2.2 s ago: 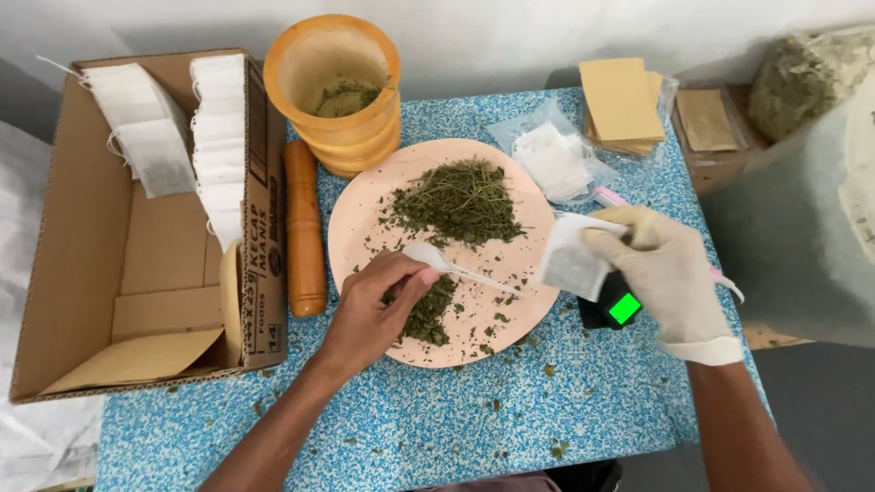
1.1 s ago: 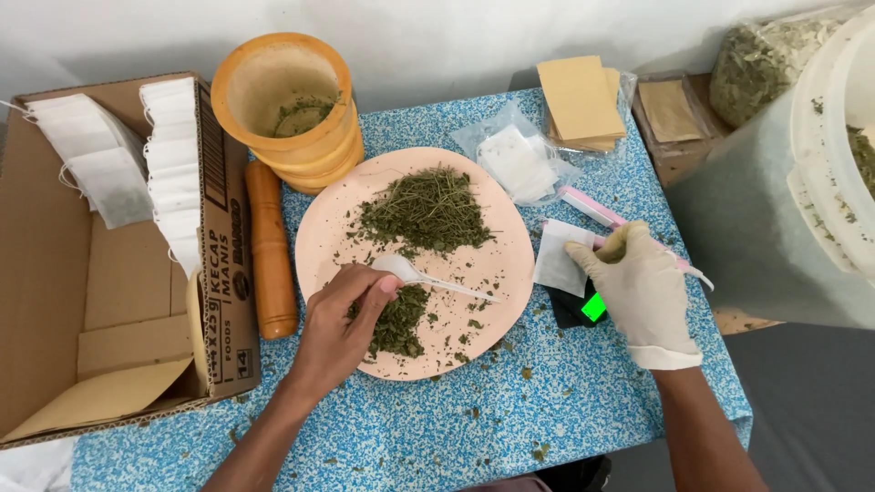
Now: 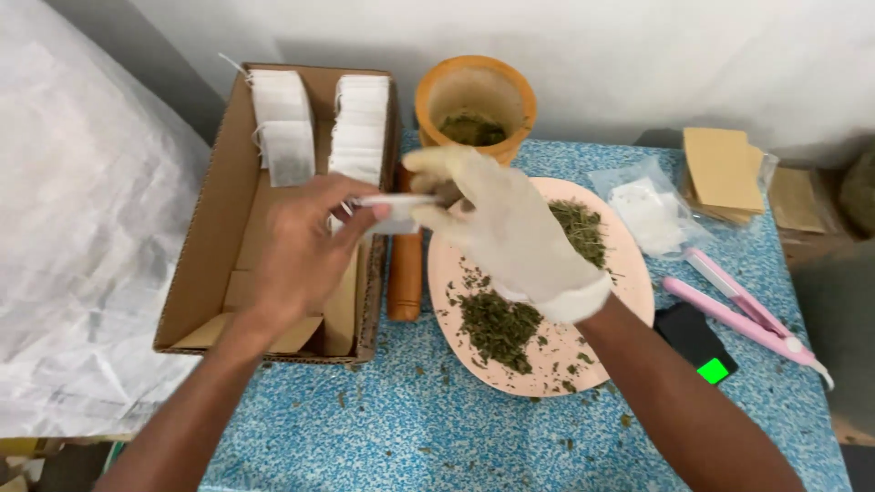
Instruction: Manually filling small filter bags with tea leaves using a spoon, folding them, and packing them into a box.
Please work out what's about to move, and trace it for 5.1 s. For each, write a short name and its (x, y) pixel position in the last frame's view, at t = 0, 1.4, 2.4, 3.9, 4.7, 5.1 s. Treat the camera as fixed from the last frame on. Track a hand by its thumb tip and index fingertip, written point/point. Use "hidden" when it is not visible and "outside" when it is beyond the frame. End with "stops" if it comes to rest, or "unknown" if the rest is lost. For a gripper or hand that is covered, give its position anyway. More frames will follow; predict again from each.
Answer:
filled white tea bag: (394, 213) hidden (279, 138) (288, 151) stops
left hand: (384, 210)/(386, 197) (277, 164)/(268, 147) (296, 186)/(287, 185) (659, 239)/(651, 233) (661, 226)/(659, 224) (700, 196)/(678, 203)
right hand: (413, 213)/(408, 167) (321, 129)/(310, 125) (327, 149)/(320, 127) (670, 254)/(670, 259) (665, 248)/(668, 245) (759, 248)/(759, 248)

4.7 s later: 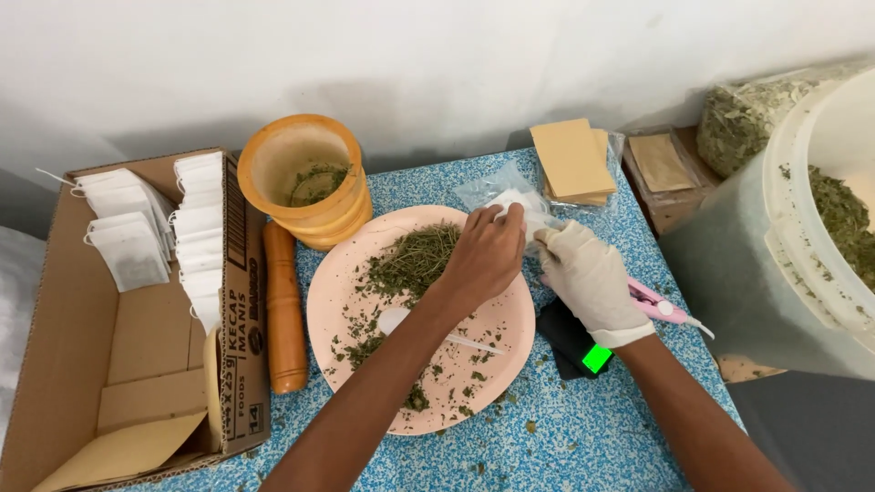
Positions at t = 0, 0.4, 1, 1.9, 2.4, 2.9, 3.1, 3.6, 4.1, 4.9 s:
empty white filter bag: hidden (563, 241) (440, 305) (402, 285) (396, 286) (410, 305) (407, 307) (415, 309) (405, 312) (407, 313)
left hand: (522, 228)/(522, 226) (523, 202)/(523, 206) (431, 314)/(418, 335) (403, 306)/(412, 315) (404, 307)/(414, 319) (414, 314)/(406, 288) (415, 309)/(414, 306) (414, 311)/(415, 313) (413, 315)/(415, 311) (410, 310)/(409, 306)
right hand: (540, 245)/(543, 241) (594, 235)/(592, 235) (455, 298)/(455, 290) (455, 302)/(443, 309) (432, 310)/(423, 305) (434, 310)/(438, 307) (410, 316)/(411, 307) (424, 317)/(441, 314) (425, 302)/(422, 297) (445, 298)/(437, 308)

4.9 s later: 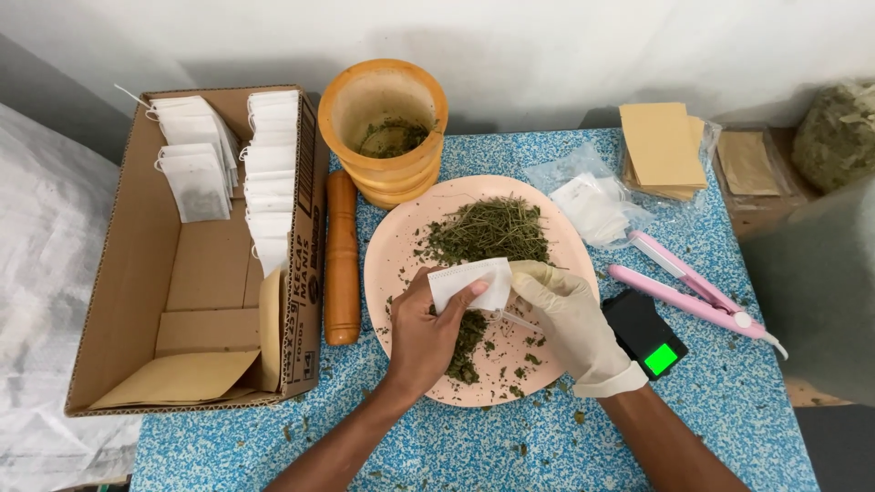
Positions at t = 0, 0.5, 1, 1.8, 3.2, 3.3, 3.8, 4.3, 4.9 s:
empty white filter bag: (472, 286) (478, 288) (488, 289) (482, 285) (488, 317) (490, 317) (454, 296) (432, 288) (421, 283)
white plastic spoon: (498, 312) (498, 312) (498, 312) (498, 312) (498, 312) (498, 312) (498, 312) (482, 276) (517, 262)
left hand: (480, 283)/(475, 278) (486, 289)/(488, 294) (487, 294)/(488, 299) (471, 286)/(475, 283) (499, 326)/(496, 289) (496, 325)/(496, 290) (462, 311)/(458, 272) (438, 298)/(432, 260) (431, 287)/(428, 254)
right hand: (512, 276)/(501, 284) (492, 282)/(483, 284) (492, 296)/(505, 291) (499, 296)/(508, 284) (492, 324)/(488, 303) (490, 328)/(487, 305) (507, 315)/(506, 292) (525, 299)/(506, 276) (541, 317)/(533, 271)

